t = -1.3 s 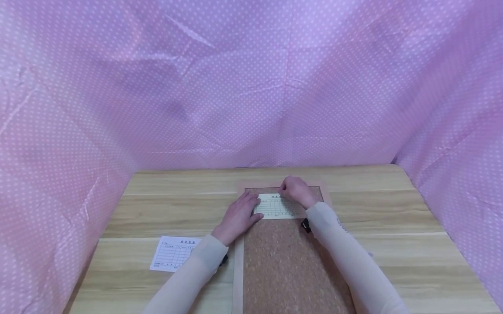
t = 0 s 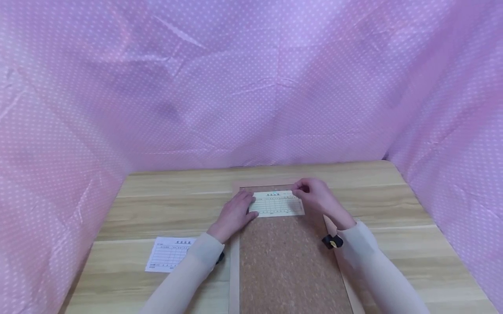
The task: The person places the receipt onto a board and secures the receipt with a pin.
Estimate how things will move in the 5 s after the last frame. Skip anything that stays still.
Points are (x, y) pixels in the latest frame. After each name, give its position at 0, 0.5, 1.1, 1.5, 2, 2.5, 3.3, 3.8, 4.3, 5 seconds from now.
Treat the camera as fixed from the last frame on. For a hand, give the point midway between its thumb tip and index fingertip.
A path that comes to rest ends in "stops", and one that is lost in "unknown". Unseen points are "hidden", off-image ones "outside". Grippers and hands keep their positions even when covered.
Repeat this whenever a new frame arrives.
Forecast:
white paper receipt: (171, 254) (171, 254) (171, 254) (171, 254) (171, 254) (171, 254) (171, 254) (171, 254) (181, 256) (182, 251)
left hand: (254, 207) (254, 207) (253, 209) (250, 214) (227, 221) (194, 231) (161, 238) (151, 243) (154, 247) (154, 250)
right hand: (293, 193) (302, 206) (311, 218) (312, 224) (313, 234) (316, 241) (322, 257) stops

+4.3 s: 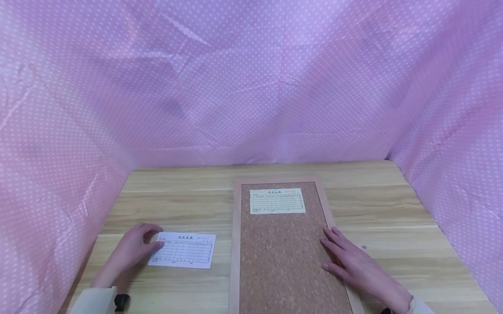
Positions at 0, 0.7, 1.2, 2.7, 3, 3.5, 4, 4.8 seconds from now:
white paper receipt: (182, 249) (184, 245) (186, 240) (260, 236) (270, 237) (280, 234) stops
left hand: (157, 240) (156, 243) (157, 234) (230, 226) (241, 227) (250, 225) stops
right hand: (322, 255) (322, 255) (321, 255) (321, 256) (318, 253) (316, 238) (318, 230) (317, 236)

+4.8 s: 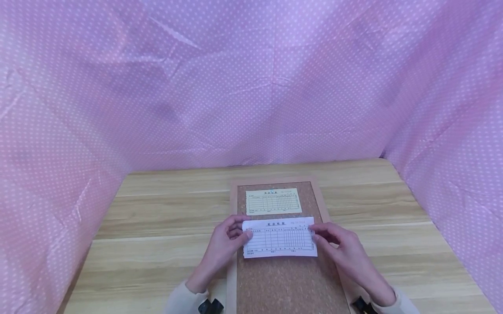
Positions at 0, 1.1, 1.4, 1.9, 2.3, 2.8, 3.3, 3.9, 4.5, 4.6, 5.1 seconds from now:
right hand: (312, 236) (312, 238) (311, 238) (310, 238) (310, 237) (308, 235) (306, 232) (305, 229) stops

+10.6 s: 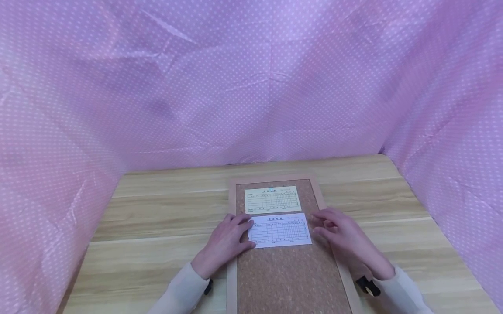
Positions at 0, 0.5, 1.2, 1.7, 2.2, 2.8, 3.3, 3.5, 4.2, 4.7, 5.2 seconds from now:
small purple push pin: hidden hidden hidden (360, 242) (360, 242) (360, 241) (360, 241) (360, 241) (357, 243) (355, 240) (347, 235)
right hand: (314, 225) (327, 226) (356, 230) (366, 235) (366, 241) (362, 244) (362, 247) (364, 247) (361, 246) (361, 245) (352, 240)

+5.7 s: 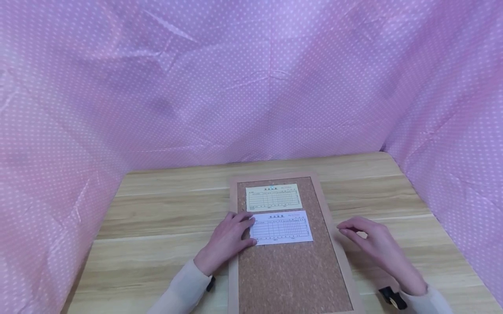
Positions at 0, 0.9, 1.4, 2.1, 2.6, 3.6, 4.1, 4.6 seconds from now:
small purple push pin: (338, 228) (317, 219) (309, 217) (296, 215) (289, 214) (278, 213) stops
right hand: (341, 233) (319, 223) (311, 220) (298, 220) (291, 219) (279, 217) (276, 216) (275, 215)

